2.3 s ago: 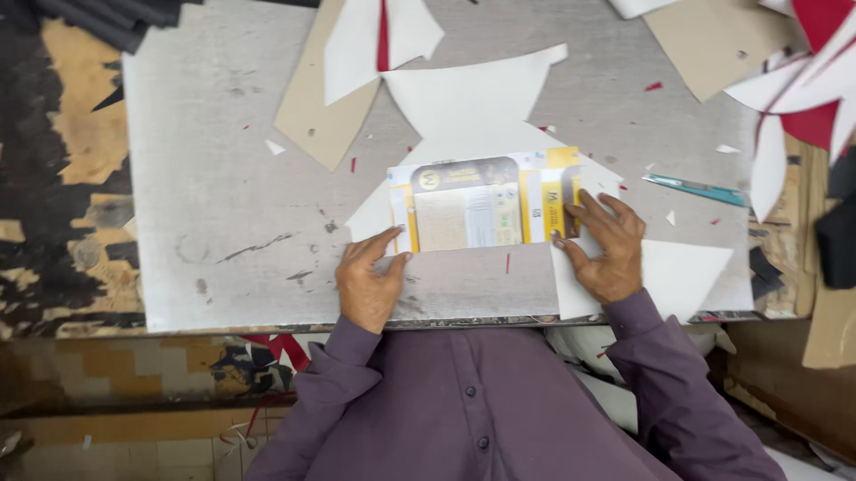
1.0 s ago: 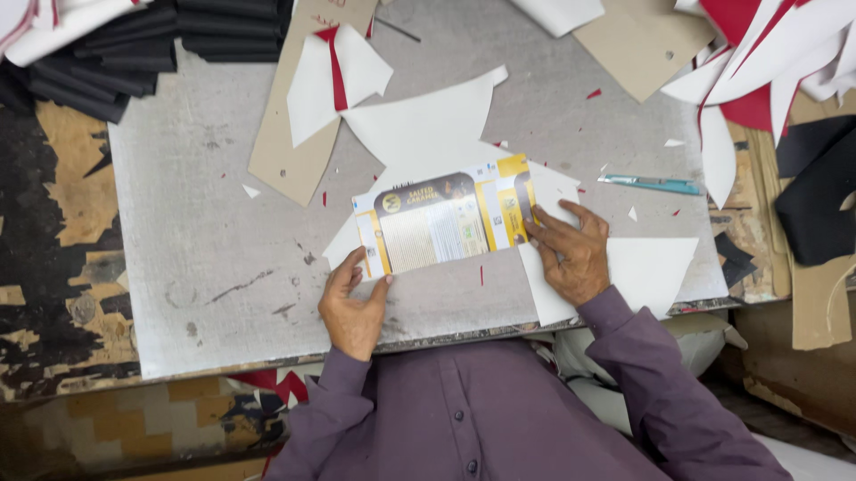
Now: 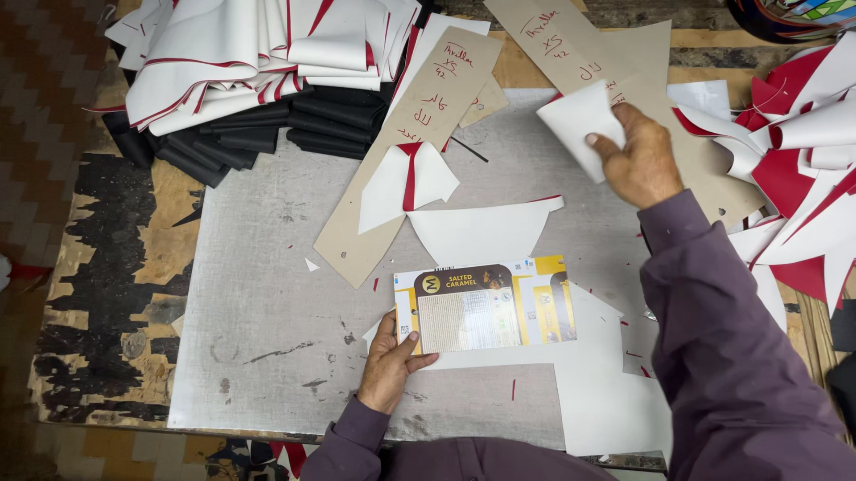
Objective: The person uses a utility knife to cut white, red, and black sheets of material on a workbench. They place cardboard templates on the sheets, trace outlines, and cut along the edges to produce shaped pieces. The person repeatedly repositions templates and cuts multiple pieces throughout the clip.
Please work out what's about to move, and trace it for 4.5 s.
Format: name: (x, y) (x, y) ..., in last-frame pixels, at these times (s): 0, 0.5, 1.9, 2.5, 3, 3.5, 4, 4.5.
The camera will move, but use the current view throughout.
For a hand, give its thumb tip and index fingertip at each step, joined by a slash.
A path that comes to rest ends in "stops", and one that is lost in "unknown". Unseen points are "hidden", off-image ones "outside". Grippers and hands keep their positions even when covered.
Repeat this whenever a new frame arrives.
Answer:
yellow printed carton template: (484, 306) (484, 312) (448, 187) (364, 137) (337, 148) stops
white tapered cut piece: (583, 127) (492, 294) (457, 185) (396, 126) (400, 146) stops
rectangular beige template with red writing: (487, 100) (487, 100) (487, 100) (488, 94) (506, 206) (532, 160) (494, 351) (469, 323)
left hand: (414, 332)/(413, 307) (410, 327)/(417, 306) (386, 189)/(380, 161) (331, 170)/(307, 142) (415, 247)/(386, 198) (437, 298)/(419, 250) (418, 362)/(403, 311) (423, 365)/(415, 328)
right hand: (592, 139)/(599, 126) (546, 270)/(551, 247) (531, 126)/(551, 92) (479, 94)/(495, 67) (567, 200)/(555, 191) (582, 187)/(577, 175) (547, 334)/(534, 325) (522, 318)/(531, 292)

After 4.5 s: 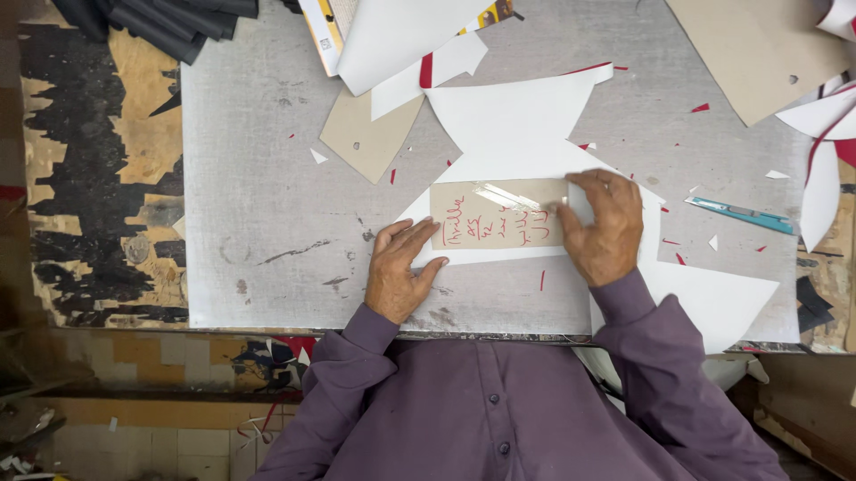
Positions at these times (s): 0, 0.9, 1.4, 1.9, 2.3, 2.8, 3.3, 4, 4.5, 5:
rectangular beige template with red writing: (499, 214) (490, 224) (489, 225) (482, 224) (470, 222) (499, 226) stops
black material scrap: outside outside outside outside outside outside (776, 238) (799, 294) outside hidden
left hand: (445, 262)/(437, 224) (436, 269)/(418, 220) (441, 269)/(430, 210) (431, 269)/(423, 210) (432, 261)/(418, 205) (597, 294)/(609, 240) (695, 271)/(676, 233) (687, 307)/(735, 294) (690, 303)/(716, 287) (791, 298)/(800, 257)
right hand: (553, 210)/(566, 180) (542, 258)/(546, 240) (646, 257)/(649, 244) (752, 300)/(774, 289) (852, 281)/outside outside (776, 329)/(790, 287) (744, 334)/(751, 282) (707, 459)/(697, 423) outside

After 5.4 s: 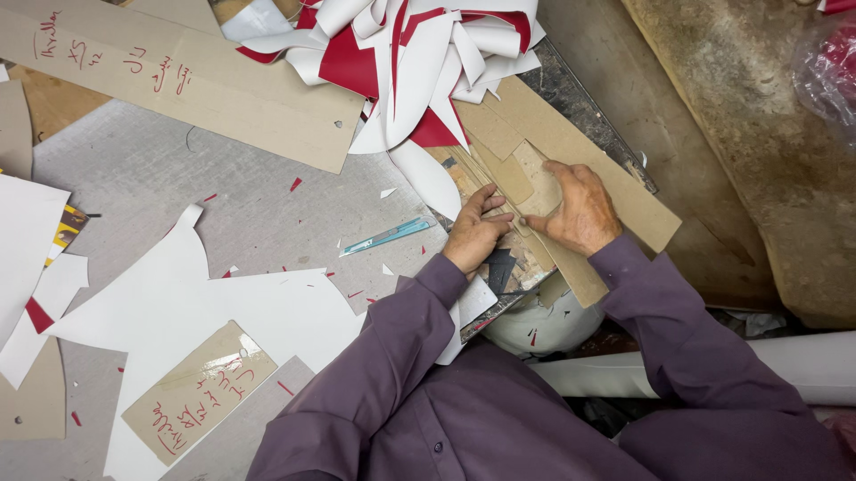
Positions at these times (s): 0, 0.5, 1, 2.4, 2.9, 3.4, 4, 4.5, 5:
small brown strip template: hidden hidden hidden hidden hidden (520, 242) (123, 313) (160, 287) (170, 282)
long tan cardboard strip: (595, 163) (595, 163) (533, 115) (673, 137) (456, 177) stops
bunch of rounded tan cardboard strips: (515, 160) (508, 160) (514, 158) (555, 122) (560, 139) (560, 139) hidden hidden hidden
wide tan cardboard template: (568, 254) (562, 243) (570, 245) (553, 229) (541, 235) (514, 253) stops
left hand: (505, 225)/(490, 185) (506, 201)/(495, 190) (514, 195)/(481, 167) (493, 158)/(498, 109) (521, 155)/(515, 120) (416, 312)/(424, 270) (135, 345)/(87, 321) (139, 341)/(94, 305) (152, 338)/(100, 304)
right hand: (527, 224)/(548, 162) (495, 171)/(505, 130) (518, 153)/(522, 142) (534, 223)/(556, 155) (522, 158)/(529, 136) (553, 268)/(551, 258) (183, 300)/(151, 297) (234, 268)/(215, 226) (236, 256)/(222, 242)

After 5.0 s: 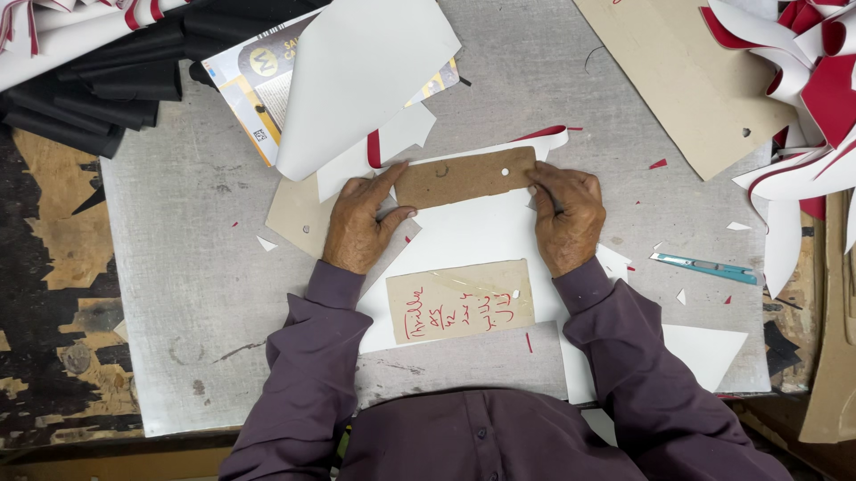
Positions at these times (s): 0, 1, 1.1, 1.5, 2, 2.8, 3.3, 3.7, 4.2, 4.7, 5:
small brown strip template: (465, 178) (482, 182) (486, 182) (496, 175) (473, 179) (440, 182) (439, 181) (438, 178) (458, 171) (516, 184) (586, 27)
teal utility knife: (706, 267) (712, 269) (717, 254) (547, 169) (556, 226) (406, 194) (429, 240) (445, 208) (556, 181) (581, 180) (586, 178)
white rectangular cut strip: hidden hidden hidden hidden hidden hidden hidden hidden (462, 195) (524, 165) (555, 91)
left hand: (417, 217)/(401, 161) (463, 184)/(510, 167) (463, 181)/(511, 162) (471, 180)/(521, 160) (468, 172)/(499, 162) (423, 165)/(458, 162) (434, 165)/(459, 167) (417, 187)/(453, 170) (420, 178)/(444, 173) (448, 184)/(467, 163) (529, 81)/(550, 1)
right hand: (532, 189)/(534, 170) (714, 282)/(717, 268) (708, 259)/(705, 243) (544, 176)/(549, 147) (553, 220)/(552, 201) (407, 195)/(408, 169) (438, 245)/(427, 225) (441, 213)/(420, 208) (578, 188)/(548, 183) (578, 172)/(577, 148) (582, 171)/(576, 159)

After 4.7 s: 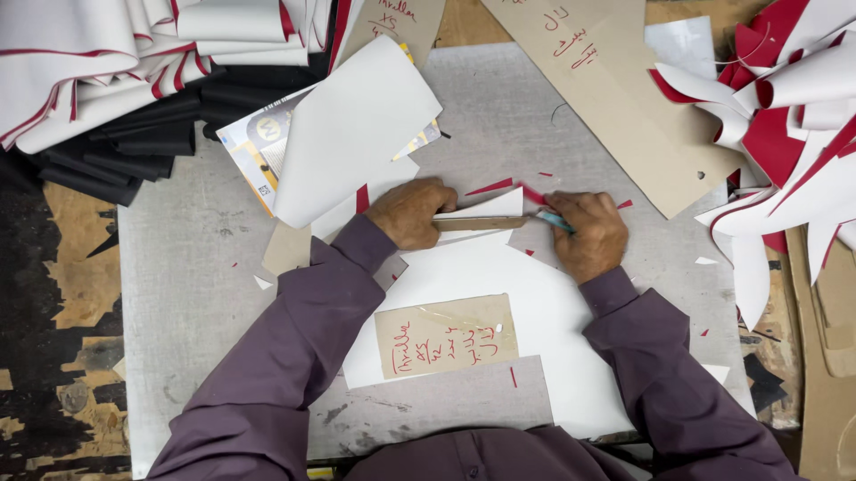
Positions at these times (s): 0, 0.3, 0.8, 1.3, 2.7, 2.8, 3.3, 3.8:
small brown strip template: (479, 223) (520, 89) (479, 116) stops
teal utility knife: (554, 220) (557, 217) (696, 336) (513, 359) (631, 342) (627, 342) (678, 343) (584, 229)
white rectangular cut strip: (487, 207) (501, 139) (498, 119) stops
red L-shaped offcut: (534, 195) (535, 202) (666, 380) stops
left hand: (434, 225)/(452, 207) (502, 134)/(515, 69) (384, 343)/(377, 299) (410, 372)/(386, 335) (418, 366)/(393, 304) (416, 365)/(390, 301) (419, 366)/(386, 294) (399, 323)/(394, 294)
right hand: (553, 213)/(550, 191) (558, 212)/(551, 202) (645, 346)/(650, 325) (492, 362)/(497, 318) (599, 344)/(617, 323) (597, 344)/(614, 326) (660, 336)/(668, 331) (551, 242)/(562, 218)

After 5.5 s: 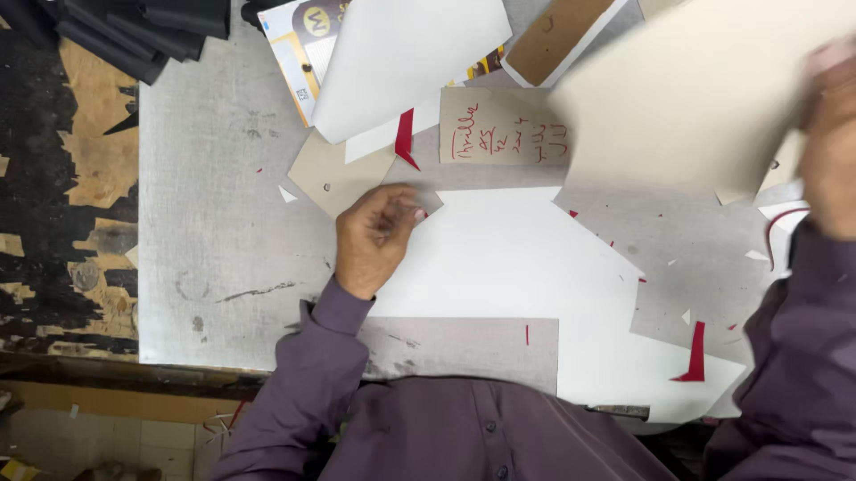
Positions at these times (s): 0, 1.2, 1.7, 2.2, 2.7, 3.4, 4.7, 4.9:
teal utility knife: hidden (585, 310) (565, 316) (579, 322) (555, 259) (567, 255) stops
plain beige curved template: hidden (506, 297) (508, 282) (511, 280) (518, 284) (520, 284) stops
left hand: (415, 212)/(415, 194) (452, 255)/(452, 204) (450, 316)/(449, 287) (451, 312)/(451, 287) (447, 311)/(453, 286) (450, 308)/(458, 287) (458, 309)/(463, 283) (455, 306)/(462, 281)

